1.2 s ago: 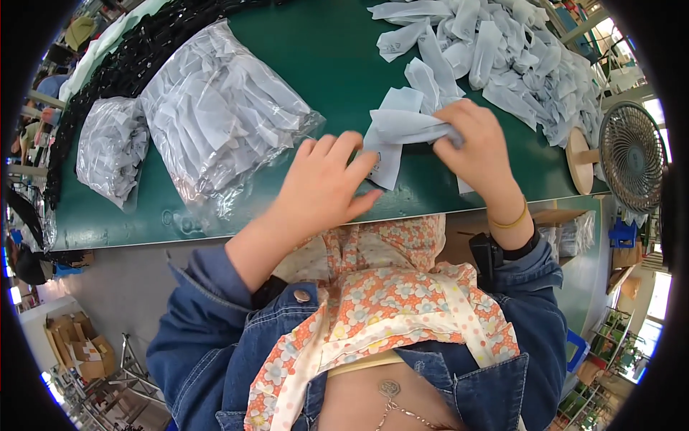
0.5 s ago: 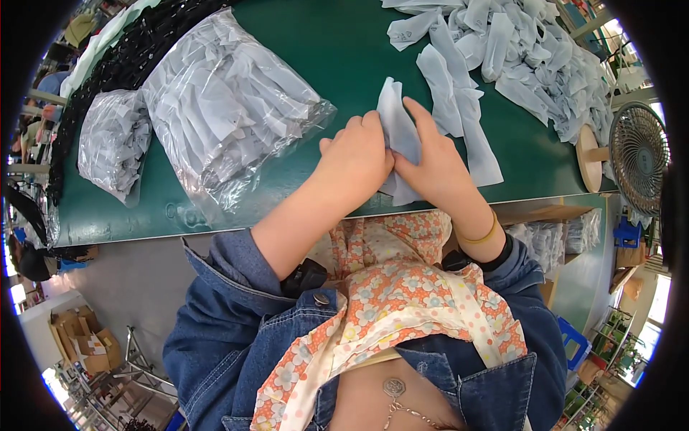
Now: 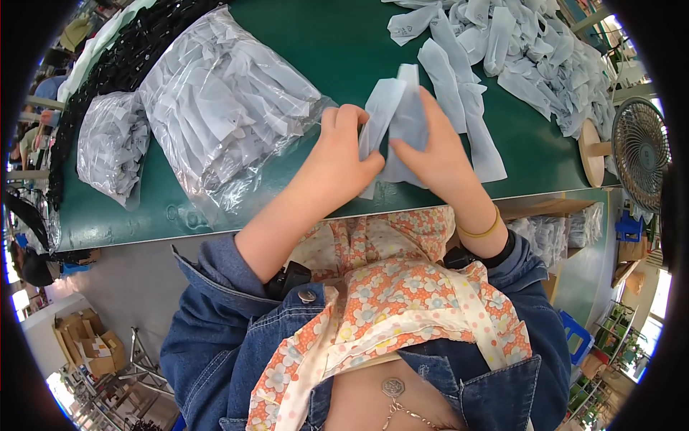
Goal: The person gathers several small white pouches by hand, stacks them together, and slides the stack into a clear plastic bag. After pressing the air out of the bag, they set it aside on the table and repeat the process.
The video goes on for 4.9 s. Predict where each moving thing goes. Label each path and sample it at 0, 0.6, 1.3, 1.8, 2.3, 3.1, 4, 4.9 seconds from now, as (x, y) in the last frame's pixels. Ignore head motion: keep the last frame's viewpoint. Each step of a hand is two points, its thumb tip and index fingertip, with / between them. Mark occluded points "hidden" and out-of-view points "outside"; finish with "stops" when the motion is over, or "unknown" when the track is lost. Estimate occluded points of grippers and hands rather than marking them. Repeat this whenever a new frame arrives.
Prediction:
small white pouch: (442, 84) (442, 84) (422, 111) (445, 114) (425, 130) (388, 114) hidden hidden
small white pouch: (480, 134) (480, 134) (480, 134) (480, 134) (480, 134) (480, 134) (424, 99) hidden
small white pouch: (452, 48) (452, 48) (452, 48) (452, 48) (452, 48) (452, 48) (452, 48) (475, 95)
left hand: (370, 156)/(359, 120) (376, 161)/(392, 131) (379, 161)/(384, 138) (374, 159)/(385, 136) (375, 158)/(384, 137) (380, 160)/(391, 133) (380, 158)/(393, 134) (381, 149)/(394, 121)
right hand: (399, 143)/(418, 93) (384, 136)/(386, 114) (434, 137)/(440, 112) (465, 115)/(481, 103) (429, 106)/(447, 83) (446, 137)/(445, 117) (418, 125)/(429, 111) (470, 80)/(481, 78)

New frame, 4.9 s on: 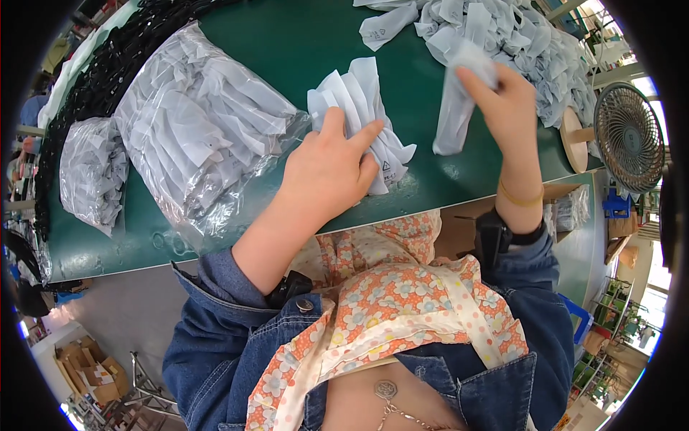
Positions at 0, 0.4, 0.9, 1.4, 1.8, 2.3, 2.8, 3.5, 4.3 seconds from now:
stack of white pouches: (358, 121) (358, 122) (345, 123) (383, 163) (384, 159) (379, 139) (203, 103) hidden hidden
small white pouch: (460, 99) (411, 93) (366, 90) hidden hidden hidden hidden hidden hidden
large clear plastic bag of pouches: (202, 127) (202, 127) (202, 127) (202, 127) (202, 127) (202, 127) (179, 112) (212, 111) (184, 151)
left hand: (365, 160)/(377, 130) (364, 159)/(378, 129) (329, 177)/(329, 165) (366, 195)/(382, 121) (364, 188)/(379, 122) (285, 197)/(298, 163) (235, 146)/(226, 118) (262, 99)/(246, 63) (32, 295)/(63, 307)
right hand: (453, 82)/(464, 78) (415, 119)/(423, 99) (365, 170)/(378, 104) (413, 206)/(382, 139) (403, 190)/(374, 139) (410, 182)/(395, 131) (212, 115)/(218, 72) (319, 84)/(321, 75) unknown

